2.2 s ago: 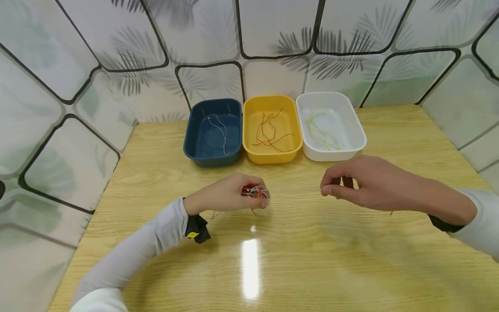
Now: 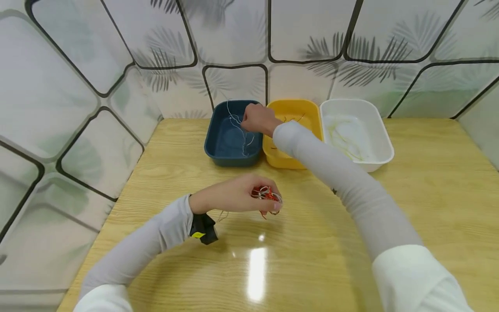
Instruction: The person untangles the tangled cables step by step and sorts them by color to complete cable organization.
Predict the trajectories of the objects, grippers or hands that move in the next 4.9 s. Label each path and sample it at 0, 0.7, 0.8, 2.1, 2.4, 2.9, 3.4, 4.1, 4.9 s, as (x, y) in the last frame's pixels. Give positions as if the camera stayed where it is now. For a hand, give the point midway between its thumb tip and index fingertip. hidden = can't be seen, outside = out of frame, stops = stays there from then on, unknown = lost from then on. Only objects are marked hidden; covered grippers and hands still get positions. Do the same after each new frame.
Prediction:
tangled bundle of red and white cables: (266, 196) (268, 197) (268, 197) (289, 177) (294, 179) (294, 187) (290, 187) (288, 192) (274, 187)
thin white cable: hidden hidden hidden hidden hidden hidden (304, 186) (314, 186) (318, 166)
left hand: (278, 206) (279, 209) (280, 208) (302, 179) (307, 182) (309, 192) (305, 195) (298, 202) (287, 195)
right hand: (248, 127) (247, 130) (248, 128) (324, 173) (317, 198) (309, 187) (309, 189) (317, 188) (337, 168)

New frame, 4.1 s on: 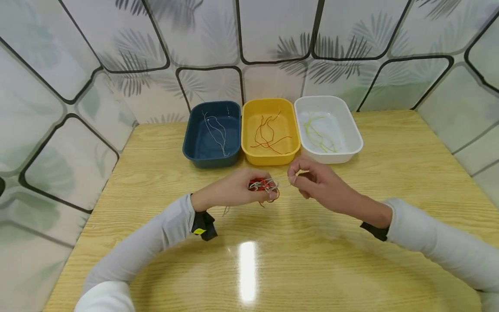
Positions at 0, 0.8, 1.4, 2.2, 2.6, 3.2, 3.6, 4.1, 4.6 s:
tangled bundle of red and white cables: (264, 186) (250, 182) (262, 191) (243, 186) (240, 188) (241, 191) (246, 192) stops
thin white cable: (286, 178) (288, 157) (284, 174) (297, 174) (317, 167) (294, 122) (242, 121) (218, 130) (214, 134)
left hand: (274, 195) (263, 189) (278, 189) (255, 188) (252, 189) (253, 193) (258, 196) (254, 199) (256, 200)
right hand: (290, 180) (306, 158) (290, 173) (317, 182) (334, 171) (313, 131) (257, 126) (231, 134) (227, 143)

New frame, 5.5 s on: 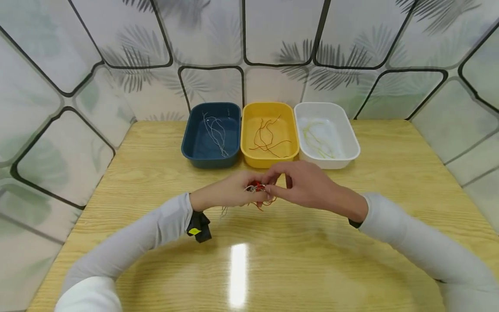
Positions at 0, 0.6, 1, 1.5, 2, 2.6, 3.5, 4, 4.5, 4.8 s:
tangled bundle of red and white cables: (258, 190) (260, 189) (256, 189) (254, 189) (254, 189) (251, 190) (245, 188) (239, 178) (232, 183) (245, 175)
thin white cable: hidden (274, 184) (271, 169) (285, 170) (295, 167) (290, 172) (292, 161) (311, 144) (339, 153) (302, 186)
left hand: (272, 195) (272, 196) (266, 193) (263, 193) (264, 192) (262, 193) (255, 185) (247, 173) (243, 178) (257, 177)
right hand: (265, 188) (279, 182) (286, 172) (305, 159) (321, 154) (303, 165) (320, 152) (355, 123) unknown

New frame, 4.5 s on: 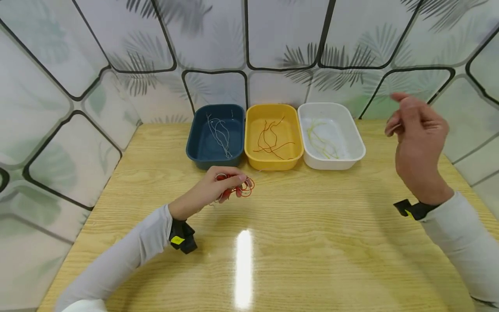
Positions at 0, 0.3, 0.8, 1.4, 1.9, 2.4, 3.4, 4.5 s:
tangled bundle of red and white cables: (235, 184) (248, 176) (255, 185) (250, 193) (238, 190) (230, 178) (247, 195) (261, 200)
thin white cable: (343, 153) (306, 187) (299, 204) (290, 197) (312, 183) (310, 139) (223, 135) (225, 138)
thin white cable: hidden hidden hidden hidden hidden hidden (280, 184) (305, 174)
left hand: (247, 178) (260, 177) (268, 189) (262, 201) (251, 196) (244, 180) (259, 200) (272, 204)

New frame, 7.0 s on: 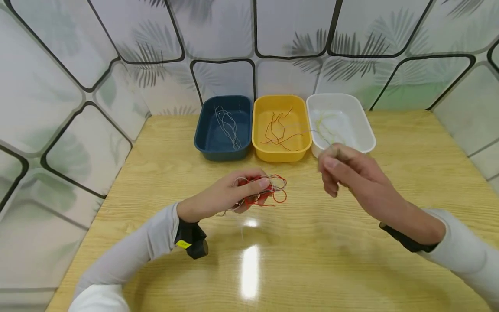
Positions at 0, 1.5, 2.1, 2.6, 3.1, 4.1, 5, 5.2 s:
tangled bundle of red and white cables: (258, 190) (266, 174) (271, 183) (274, 183) (257, 177) (265, 178) (237, 155) (227, 148)
thin white cable: (320, 149) (297, 163) (316, 172) (321, 161) (324, 166) (287, 205) (297, 176) (295, 169)
left hand: (265, 188) (269, 176) (279, 180) (282, 183) (263, 175) (278, 174) (250, 151) (235, 141)
right hand: (329, 165) (284, 183) (295, 186) (298, 175) (306, 168) (291, 213) (306, 197) (317, 190)

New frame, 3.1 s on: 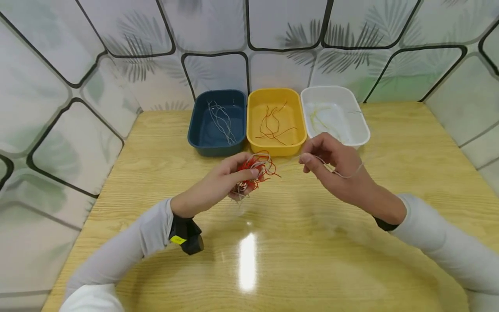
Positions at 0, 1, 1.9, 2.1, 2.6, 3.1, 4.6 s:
tangled bundle of red and white cables: (253, 173) (260, 174) (231, 152) (221, 145) (193, 132) (207, 137) (252, 173)
thin white cable: (320, 161) (282, 201) (292, 173) (290, 165) (287, 148) (268, 98) (213, 123)
left hand: (258, 171) (273, 170) (244, 148) (229, 138) (198, 121) (217, 136) (265, 171)
right hand: (301, 164) (286, 209) (302, 193) (313, 185) (332, 167) (294, 108) (244, 127)

